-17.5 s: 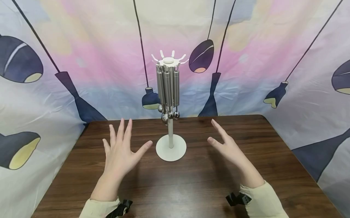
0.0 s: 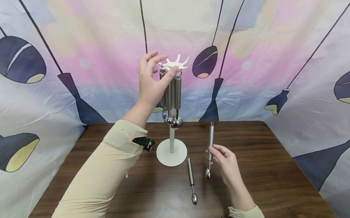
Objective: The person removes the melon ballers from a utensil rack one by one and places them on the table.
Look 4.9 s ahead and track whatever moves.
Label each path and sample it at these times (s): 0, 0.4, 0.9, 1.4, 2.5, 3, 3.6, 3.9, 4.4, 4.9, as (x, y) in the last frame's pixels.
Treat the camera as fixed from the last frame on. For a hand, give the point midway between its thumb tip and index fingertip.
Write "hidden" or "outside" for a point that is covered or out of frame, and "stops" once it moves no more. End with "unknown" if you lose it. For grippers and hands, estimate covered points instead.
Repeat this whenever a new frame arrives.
small steel melon baller: (211, 150) (209, 160) (206, 168) (204, 174) (201, 178) stops
left hand: (168, 63) (163, 61) (163, 61) (163, 62) (163, 62) (163, 62) (163, 64) (161, 63) stops
right hand: (205, 148) (204, 158) (200, 166) (197, 171) (195, 175) (195, 174) (199, 166) (201, 155) (195, 138) (190, 118)

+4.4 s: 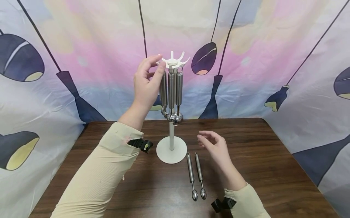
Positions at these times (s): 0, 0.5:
right hand: (195, 135) (190, 116)

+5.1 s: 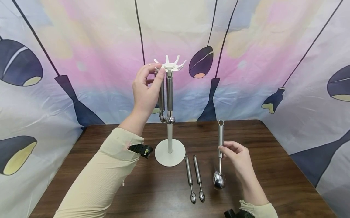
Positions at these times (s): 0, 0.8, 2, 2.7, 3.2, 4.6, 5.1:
large steel melon baller: (220, 154) (215, 167) (210, 175) (209, 176) stops
left hand: (158, 67) (158, 67) (158, 67) (158, 67) (157, 67) (151, 63) (151, 65)
right hand: (217, 147) (210, 160) (204, 168) (203, 169) (203, 169) (202, 158) (196, 141)

